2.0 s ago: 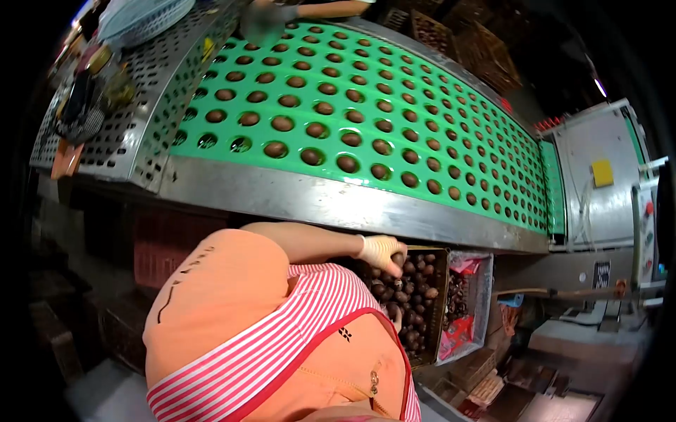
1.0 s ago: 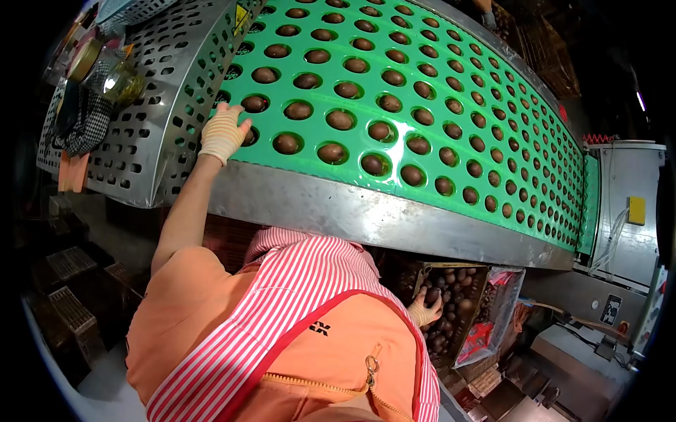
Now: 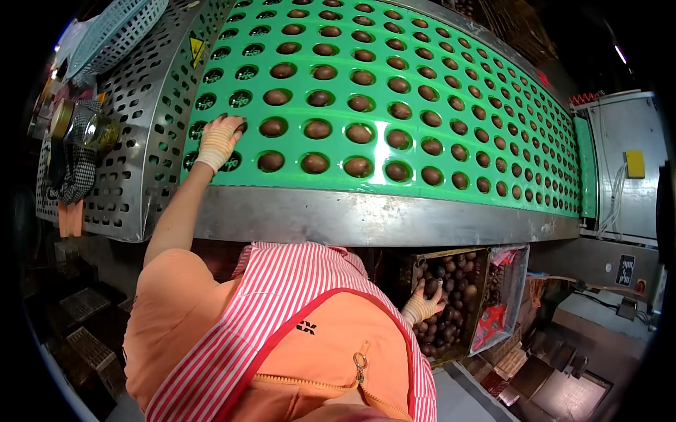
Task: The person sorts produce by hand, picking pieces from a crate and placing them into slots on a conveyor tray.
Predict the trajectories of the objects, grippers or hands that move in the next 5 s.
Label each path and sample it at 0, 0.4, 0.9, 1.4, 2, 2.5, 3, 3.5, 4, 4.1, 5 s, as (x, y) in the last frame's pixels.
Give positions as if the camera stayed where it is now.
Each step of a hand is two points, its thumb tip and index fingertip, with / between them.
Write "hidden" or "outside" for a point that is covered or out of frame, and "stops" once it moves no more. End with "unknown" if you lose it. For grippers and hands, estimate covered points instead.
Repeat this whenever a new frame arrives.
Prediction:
handful of dark passion fruits: (237, 126) (265, 100) hidden hidden hidden hidden hidden hidden hidden hidden hidden
handful of dark passion fruits: (431, 288) (405, 280) (333, 113) (349, 114) hidden hidden hidden hidden hidden hidden hidden
double handful of passion fruits: hidden hidden hidden hidden hidden (426, 301) (426, 301) (419, 306) (430, 312) (430, 310) (330, 148)
left hand: (234, 131)/(239, 118) (267, 104)/(272, 93) (279, 173)/(284, 163) (258, 168)/(263, 159) (409, 157)/(420, 142) (422, 275)/(449, 273) (419, 287)/(441, 270) (403, 306)/(431, 286) (421, 320)/(443, 299) (422, 320)/(443, 300) (322, 171)/(326, 121)
right hand: (422, 281)/(437, 283) (395, 270)/(412, 275) (325, 126)/(332, 105) (336, 110)/(354, 98) (406, 249)/(425, 242) (437, 307)/(446, 306) (438, 310)/(432, 304) (426, 312)/(431, 298) (435, 312)/(437, 299) (426, 312)/(436, 301) (338, 140)/(346, 126)

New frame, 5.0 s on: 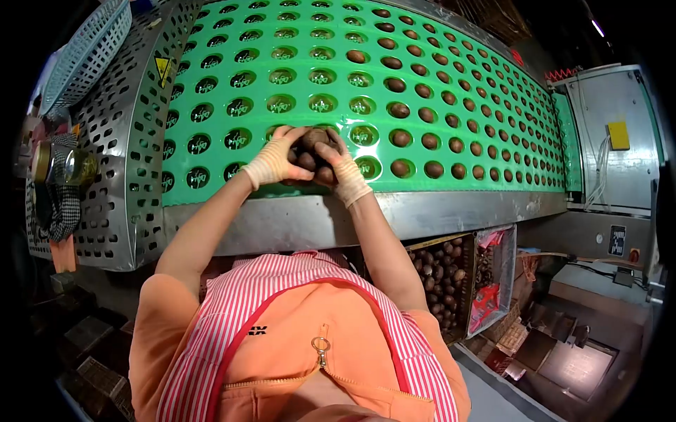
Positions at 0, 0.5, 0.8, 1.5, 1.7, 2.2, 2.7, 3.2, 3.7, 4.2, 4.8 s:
double handful of passion fruits: (314, 153) (326, 139) (324, 135) (324, 135) (322, 158) hidden hidden hidden hidden hidden hidden
left hand: (308, 177)/(306, 126) (319, 110)/(329, 96) (325, 98)/(330, 90) (329, 127)/(341, 110) (322, 172)/(340, 153) (279, 135)/(291, 118) (334, 109)/(336, 97) (347, 176)/(362, 153) (414, 235)/(433, 205) (410, 280)/(430, 291) (430, 289)/(436, 279)
right hand: (321, 145)/(327, 129) (378, 120)/(385, 107) (361, 89)/(373, 74) (357, 145)/(360, 121) (361, 171)/(369, 152) (369, 196)/(383, 182) (369, 194)/(396, 182) (367, 199)/(392, 176) (436, 308)/(460, 310) (430, 308)/(445, 309) (417, 302)/(435, 297)

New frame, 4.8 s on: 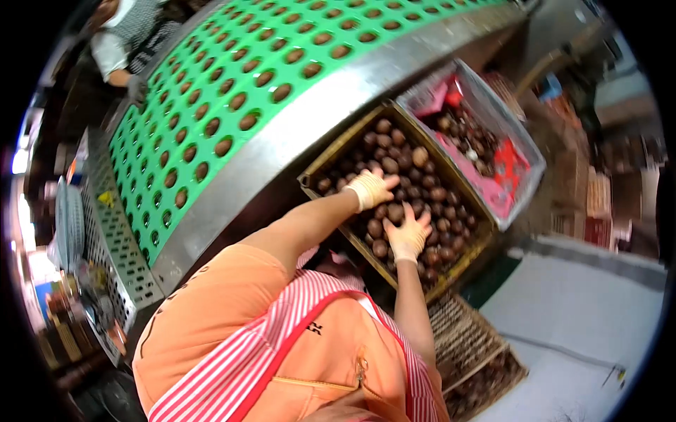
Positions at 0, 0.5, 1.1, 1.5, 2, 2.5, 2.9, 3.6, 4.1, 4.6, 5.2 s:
handful of dark passion fruits: hidden (387, 204) (374, 206) (385, 214) (191, 192) (141, 208) (139, 191) hidden hidden hidden hidden
left hand: (389, 198)/(394, 183) (368, 212)/(386, 198) (356, 206)/(368, 192) (359, 216)/(376, 191) (172, 192)/(187, 174) (137, 216)/(130, 213) (121, 189)/(120, 189) (151, 167)/(147, 159) (157, 163)/(142, 154) (336, 205)/(351, 185) (343, 212)/(351, 199)
right hand: (386, 222)/(407, 203) (382, 223)/(397, 199) (365, 216)/(382, 200) (423, 216)/(411, 209) (188, 190)/(194, 175) (146, 209)/(143, 193) (141, 173)/(134, 162) (157, 141)/(159, 135) (217, 203)/(216, 191) (405, 269)/(412, 263) (401, 266)/(405, 258)

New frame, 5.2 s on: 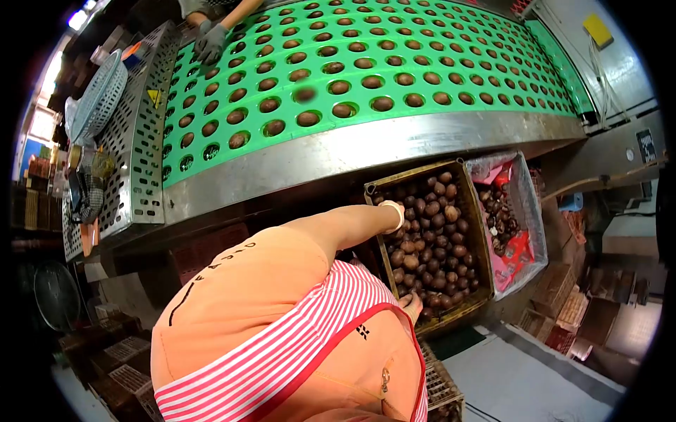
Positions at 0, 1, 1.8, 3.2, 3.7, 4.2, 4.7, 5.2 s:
left hand: (381, 229)/(390, 222) (188, 146)/(187, 140) (190, 119)/(189, 110) (261, 144)/(263, 126) (323, 142)/(330, 118) (434, 223)/(461, 205) (438, 226)/(466, 215) (439, 233)/(467, 219)
right hand: (409, 296)/(413, 291) (407, 264)/(412, 261) (412, 267)/(418, 268) (402, 264)/(408, 262) (400, 266)/(408, 266) (471, 278)/(483, 283) (473, 265)/(479, 278) (476, 245)/(468, 252)

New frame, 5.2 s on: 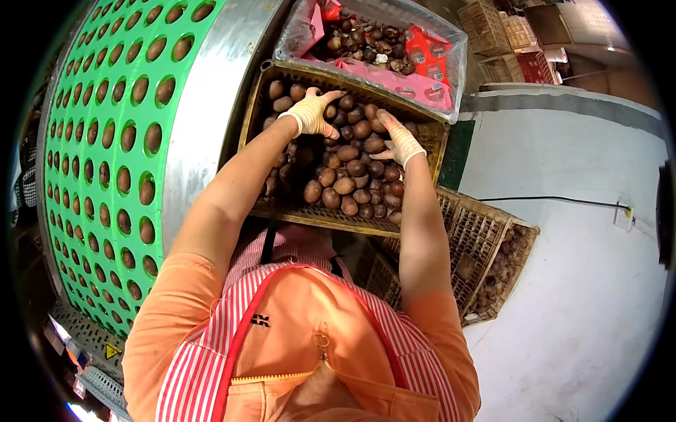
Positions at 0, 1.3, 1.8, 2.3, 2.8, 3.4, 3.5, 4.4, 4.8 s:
double handful of passion fruits: (355, 124) (355, 118) (353, 129) (331, 164) (135, 255) (109, 274) (100, 256) hidden hidden
left hand: (333, 141)/(341, 92) (355, 139)/(346, 95) (354, 158)/(342, 103) (341, 204)/(310, 143) (163, 262)/(120, 240) (103, 281)/(97, 269) (91, 259)/(87, 248) (127, 266)/(116, 257) (130, 244)/(122, 235)
right hand: (379, 108)/(379, 112) (364, 100)/(359, 100) (368, 115)/(349, 115) (348, 141)/(325, 135) (126, 254)/(121, 238) (107, 210)/(108, 199) (105, 200)/(98, 187) (137, 267)/(124, 264) (149, 294)/(136, 288)

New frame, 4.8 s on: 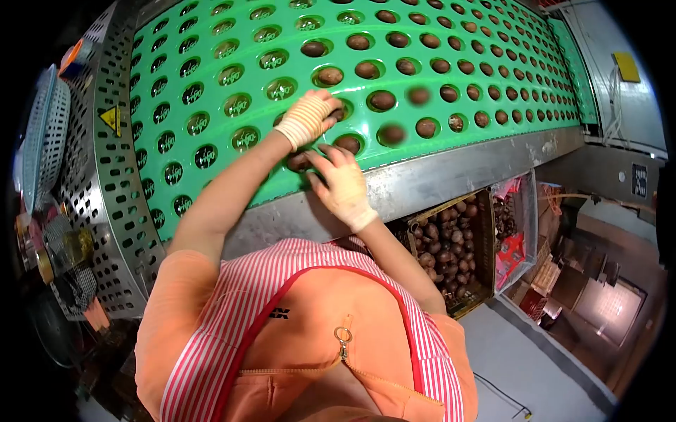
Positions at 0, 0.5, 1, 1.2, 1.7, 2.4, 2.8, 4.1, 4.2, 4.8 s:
double handful of passion fruits: hidden hidden (441, 256) (441, 256) (439, 259) (448, 257) (457, 265) (207, 137) (230, 117) hidden
left hand: (331, 120)/(338, 106) (406, 117)/(414, 88) (464, 193)/(484, 160) (446, 279)/(471, 249) (432, 276)/(452, 246) (452, 277)/(464, 244) (456, 284)/(470, 260) (207, 138)/(206, 116) (232, 127)/(236, 109) (295, 54)/(301, 31)
right hand: (310, 176)/(309, 155) (411, 230)/(418, 220) (454, 288)/(476, 280) (449, 286)/(469, 267) (455, 271)/(457, 256) (470, 260)/(458, 249) (469, 262)/(457, 252) (283, 94)/(282, 73) (295, 102)/(289, 85) (308, 82)/(308, 68)

